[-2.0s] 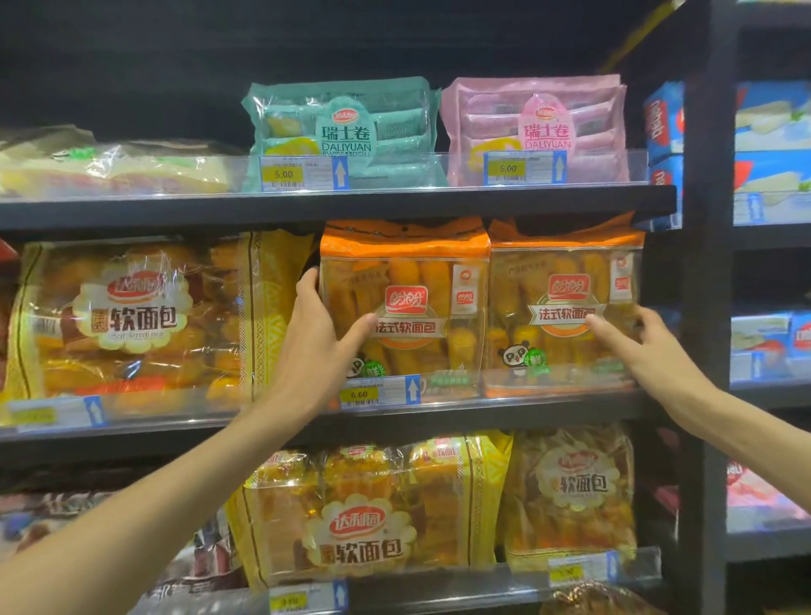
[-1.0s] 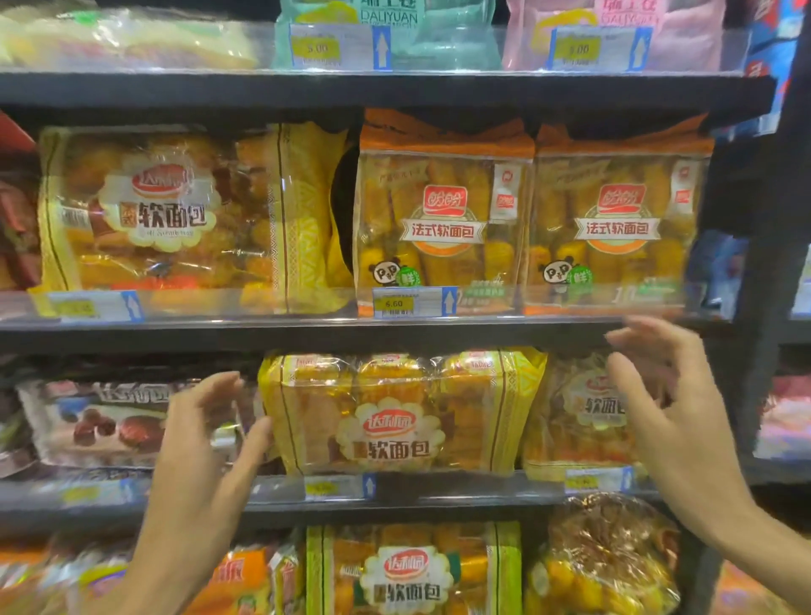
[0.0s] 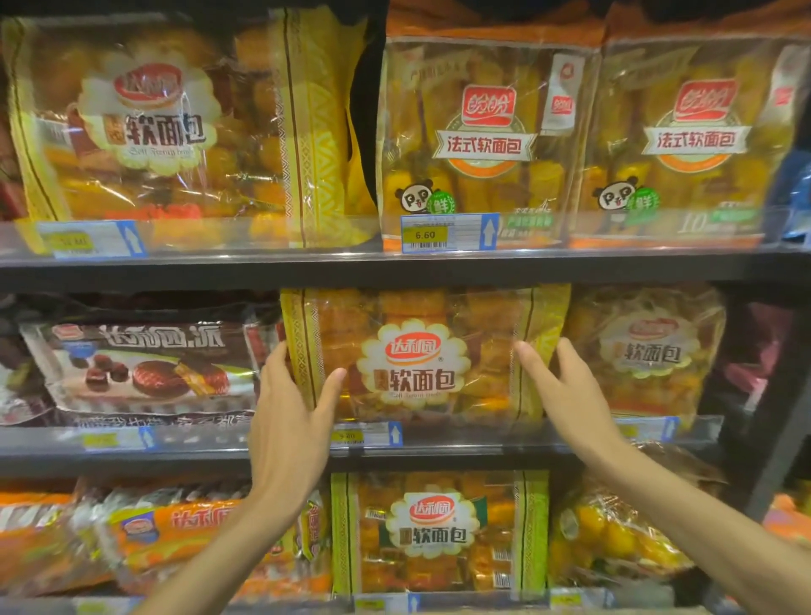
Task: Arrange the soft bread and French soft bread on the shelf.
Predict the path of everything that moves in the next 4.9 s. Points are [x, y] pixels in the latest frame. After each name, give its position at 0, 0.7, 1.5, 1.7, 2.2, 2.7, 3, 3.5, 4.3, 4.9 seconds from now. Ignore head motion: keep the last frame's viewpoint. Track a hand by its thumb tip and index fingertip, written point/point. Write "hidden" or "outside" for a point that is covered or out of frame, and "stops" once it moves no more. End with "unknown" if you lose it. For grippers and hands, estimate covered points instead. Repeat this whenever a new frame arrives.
small bread bag with crinkled brown top: [627, 526] [627, 526] [627, 526] [627, 526] [627, 526] [628, 508] [634, 499] [632, 505] [639, 515] [645, 512]
left hand: [342, 365]/[291, 336] [376, 416]/[357, 363] [617, 390]/[569, 367] [617, 400]/[570, 364] [636, 423]/[575, 360] [604, 538]/[569, 469] [631, 534]/[581, 482] [613, 513]/[570, 489] [615, 534]/[571, 477] [364, 505]/[326, 476]
right hand: [522, 347]/[526, 363] [581, 369]/[593, 339] [651, 364]/[715, 346] [655, 366]/[703, 348] [662, 384]/[731, 357] [686, 534]/[702, 481] [678, 555]/[681, 509] [654, 563]/[659, 495] [656, 558]/[656, 490] [522, 515]/[541, 465]

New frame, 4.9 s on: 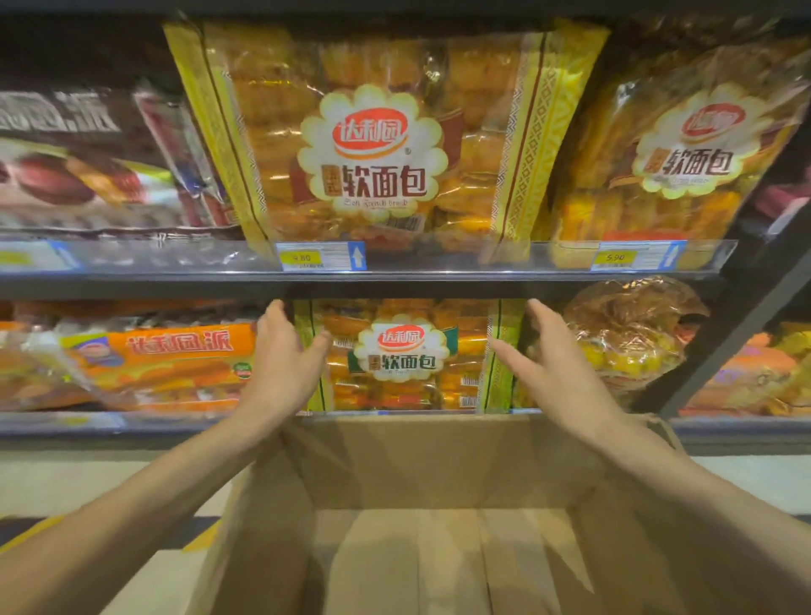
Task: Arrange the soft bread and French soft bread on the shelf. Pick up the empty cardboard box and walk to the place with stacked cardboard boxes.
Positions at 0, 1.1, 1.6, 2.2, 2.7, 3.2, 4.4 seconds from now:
empty open cardboard box: [437, 533] [437, 533] [437, 533] [437, 533] [437, 533] [437, 533] outside
left hand: [327, 331]/[287, 306] [335, 340]/[299, 313] [332, 332]/[295, 307] [326, 352]/[285, 306] [353, 399]/[341, 351] [408, 448]/[402, 390] outside/[232, 526]
right hand: [493, 341]/[520, 297] [506, 341]/[543, 319] [500, 332]/[531, 318] [512, 344]/[553, 304] [518, 368]/[540, 322] [476, 441]/[475, 380] outside

